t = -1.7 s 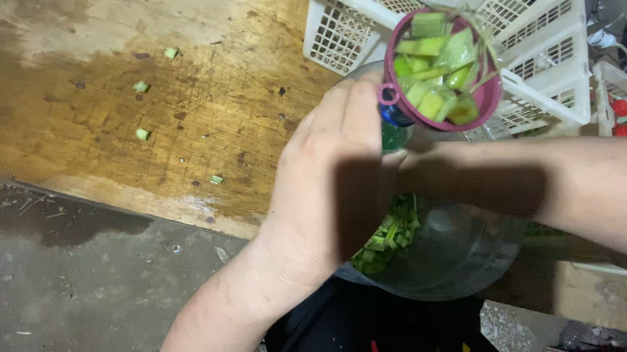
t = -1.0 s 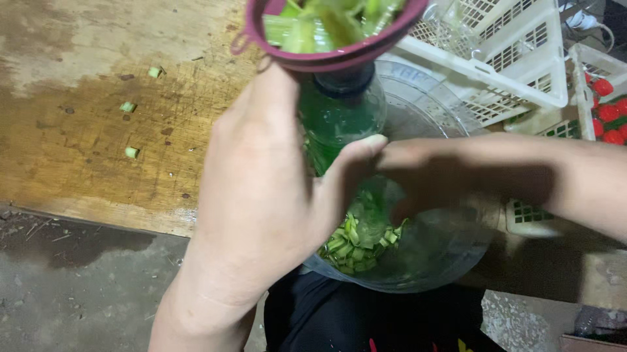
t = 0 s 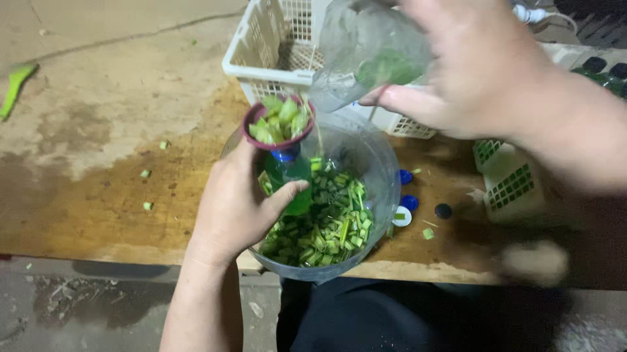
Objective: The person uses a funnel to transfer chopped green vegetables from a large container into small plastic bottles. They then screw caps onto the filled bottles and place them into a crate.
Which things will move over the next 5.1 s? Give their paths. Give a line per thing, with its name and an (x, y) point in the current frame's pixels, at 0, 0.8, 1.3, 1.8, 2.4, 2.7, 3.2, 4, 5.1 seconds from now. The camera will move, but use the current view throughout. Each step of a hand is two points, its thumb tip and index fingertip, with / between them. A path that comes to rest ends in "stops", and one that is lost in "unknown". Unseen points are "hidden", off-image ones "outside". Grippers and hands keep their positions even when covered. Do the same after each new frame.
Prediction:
plastic bottle of green liquid with blue neck ring: (289, 180) (292, 192) (292, 191) (267, 168) (258, 155) (256, 149) (252, 143) (257, 155) (300, 192)
purple funnel with chopped vegetables: (279, 124) (291, 138) (290, 136) (253, 112) (253, 101) (256, 97) (256, 94) (254, 95) (303, 142)
clear plastic scoop cup: (370, 57) (317, 64) (299, 67) (340, 164) (315, 149) hidden hidden (322, 150) (355, 77)
left hand: (301, 186)/(276, 123) (305, 198)/(285, 143) (304, 197)/(283, 138) (285, 171)/(253, 130) (277, 160)/(238, 117) (273, 157)/(233, 114) (266, 156)/(232, 113) (280, 161)/(237, 115) (314, 204)/(292, 145)
right hand: (369, 95)/outside (351, 92)/(290, 9) (335, 43)/(288, 23) (353, 191)/(311, 117) (319, 190)/(310, 159) (295, 159)/(313, 167) (285, 169)/(303, 180) (314, 162)/(300, 123) (373, 90)/(358, 24)

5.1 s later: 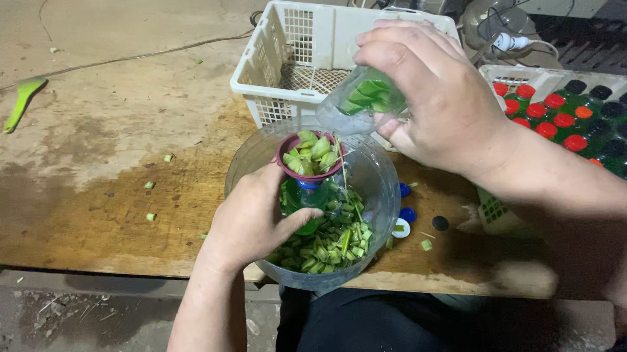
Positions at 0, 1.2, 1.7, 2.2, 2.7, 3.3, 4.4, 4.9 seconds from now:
purple funnel with chopped vegetables: (311, 156) (313, 157) (305, 150) (294, 144) (293, 149) stops
clear plastic scoop cup: (361, 101) (360, 100) (377, 117) (351, 145) (352, 148) (352, 152) stops
left hand: (319, 215)/(300, 160) (318, 214)/(298, 163) (315, 209)/(295, 162) (313, 203)/(294, 155) (315, 208)/(295, 152) (311, 211)/(291, 159) stops
right hand: (375, 112)/(364, 58) (383, 107)/(355, 50) (365, 141)/(386, 81) (347, 165)/(361, 114) (347, 168)/(363, 116) (346, 171)/(360, 118) (345, 172)/(359, 118) (340, 174)/(356, 117)

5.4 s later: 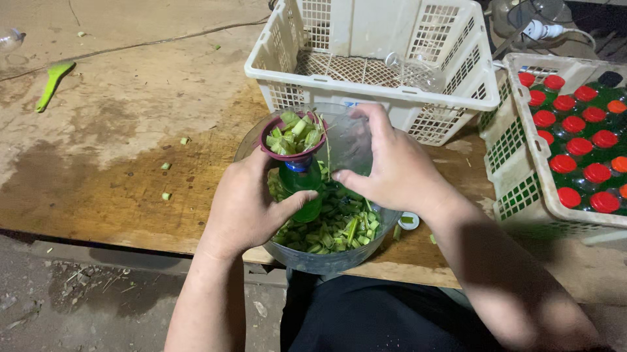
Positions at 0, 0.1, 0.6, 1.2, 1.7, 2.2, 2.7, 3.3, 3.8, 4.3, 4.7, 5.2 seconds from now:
plastic bottle of green liquid with blue neck ring: (301, 188) (301, 187) (302, 187) (302, 186) (301, 181) (303, 186) (305, 187) (314, 202) (313, 200) (321, 193) (313, 186) (309, 184)
purple funnel with chopped vegetables: (294, 136) (294, 135) (296, 135) (329, 110) (336, 115) (332, 120) (332, 120) (332, 122) (331, 121) (337, 118) (341, 112) (357, 109)
clear plastic scoop cup: (349, 147) (348, 152) (342, 178) stops
left hand: (312, 197)/(290, 149) (313, 196)/(292, 147) (312, 198)/(293, 139) (315, 198)/(296, 147) (307, 205)/(316, 153) (303, 208)/(328, 161) (306, 206)/(336, 166) (302, 223)/(345, 187) (302, 214)/(348, 182) (317, 219)/(349, 164) (325, 203)/(329, 146) (324, 198)/(316, 141)
right hand: (338, 178)/(355, 111) (336, 183)/(353, 114) (331, 179)/(340, 110) (350, 131)/(358, 109) (355, 137)/(360, 116) (351, 140)/(355, 119) (349, 142)/(354, 122) (350, 142)/(355, 122) (348, 142)/(354, 122) (353, 138)/(358, 119) (355, 135)/(365, 115) (369, 131)/(387, 115)

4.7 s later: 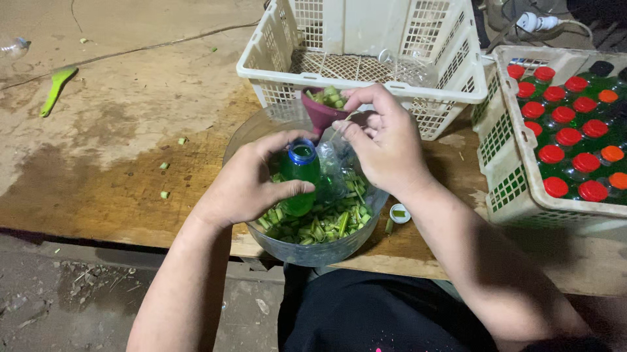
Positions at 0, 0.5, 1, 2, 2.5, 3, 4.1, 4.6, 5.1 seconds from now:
plastic bottle of green liquid with blue neck ring: (299, 176) (296, 175) (293, 174) (274, 153) (280, 160) (278, 172) (288, 180) stops
purple funnel with chopped vegetables: (326, 105) (338, 100) (300, 123) (283, 105) (295, 112) (294, 130) (298, 132) (292, 129) (291, 124)
clear plastic scoop cup: (335, 166) (335, 166) (335, 166) hidden hidden (310, 99) (331, 56) (357, 59) (336, 149)
left hand: (311, 193)/(314, 137) (310, 188)/(302, 133) (308, 181)/(299, 134) (291, 159)/(268, 117) (290, 166)/(273, 125) (294, 183)/(290, 133) (303, 188)/(299, 136) (304, 184)/(292, 124) (305, 182)/(287, 115)
right hand: (341, 126)/(349, 107) (352, 121)/(368, 105) (335, 146)/(338, 101) (311, 184)/(314, 178) (308, 174)/(319, 166) (320, 142)/(318, 98) (361, 65)/(348, 9) (349, 114)/(366, 22) (329, 179)/(322, 102)

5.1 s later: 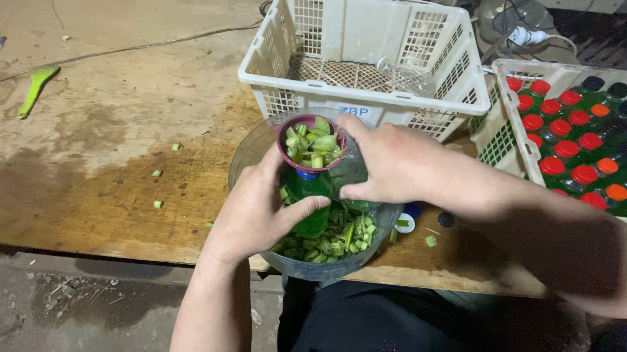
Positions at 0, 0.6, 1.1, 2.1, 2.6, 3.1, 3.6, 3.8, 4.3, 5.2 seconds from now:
plastic bottle of green liquid with blue neck ring: (310, 198) (308, 198) (304, 189) (309, 185) (310, 187) (302, 182) (309, 178) (311, 180) (304, 178) (312, 184)
purple funnel with chopped vegetables: (312, 143) (309, 144) (328, 114) (336, 124) (333, 128) (336, 126) (335, 125) (334, 125) (335, 126) (338, 149)
clear plastic scoop cup: (353, 166) (346, 192) stops
left hand: (325, 202)/(307, 133) (325, 203)/(307, 133) (321, 198)/(306, 145) (308, 202)/(330, 156) (308, 204)/(329, 156) (318, 192)/(308, 147) (317, 196)/(324, 148) (314, 199)/(334, 155) (313, 207)/(342, 168) (329, 196)/(322, 147)
right hand: (346, 196)/(337, 116) (344, 182)/(337, 111) (351, 140)/(359, 112) (353, 149)/(364, 123) (350, 151)/(361, 128) (350, 149)/(364, 127) (351, 148)/(364, 126) (351, 147)/(363, 126) (351, 149)/(363, 127) (345, 163)/(350, 144)

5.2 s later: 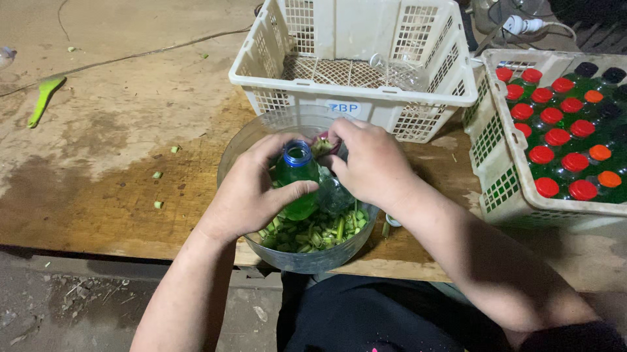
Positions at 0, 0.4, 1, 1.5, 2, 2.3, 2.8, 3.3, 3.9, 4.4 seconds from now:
plastic bottle of green liquid with blue neck ring: (296, 179) (291, 174) (319, 141) (394, 124) (462, 178) (454, 203) (422, 226) (407, 231) (414, 231) (423, 225)
purple funnel with chopped vegetables: (326, 147) (331, 164) (341, 159) stops
blue bottle cap: hidden hidden (415, 202) (415, 202) hidden hidden hidden (408, 195) (450, 193) (439, 207)
left hand: (312, 190)/(305, 144) (309, 181)/(300, 135) (342, 149)/(325, 96) (418, 118)/(404, 56) (512, 202)/(494, 130) (492, 229)/(482, 177) (447, 242)/(438, 211) (429, 246)/(421, 217) (436, 244)/(428, 216) (445, 237)/(438, 201)
right hand: (331, 159)/(335, 140) (331, 156)/(333, 138) (375, 126)/(383, 107) (432, 128)/(441, 105) (488, 143)/(497, 119) (471, 163)/(471, 148) (423, 193)/(427, 180) (408, 202)/(402, 187) (439, 208)/(442, 180) (438, 228)/(430, 196)

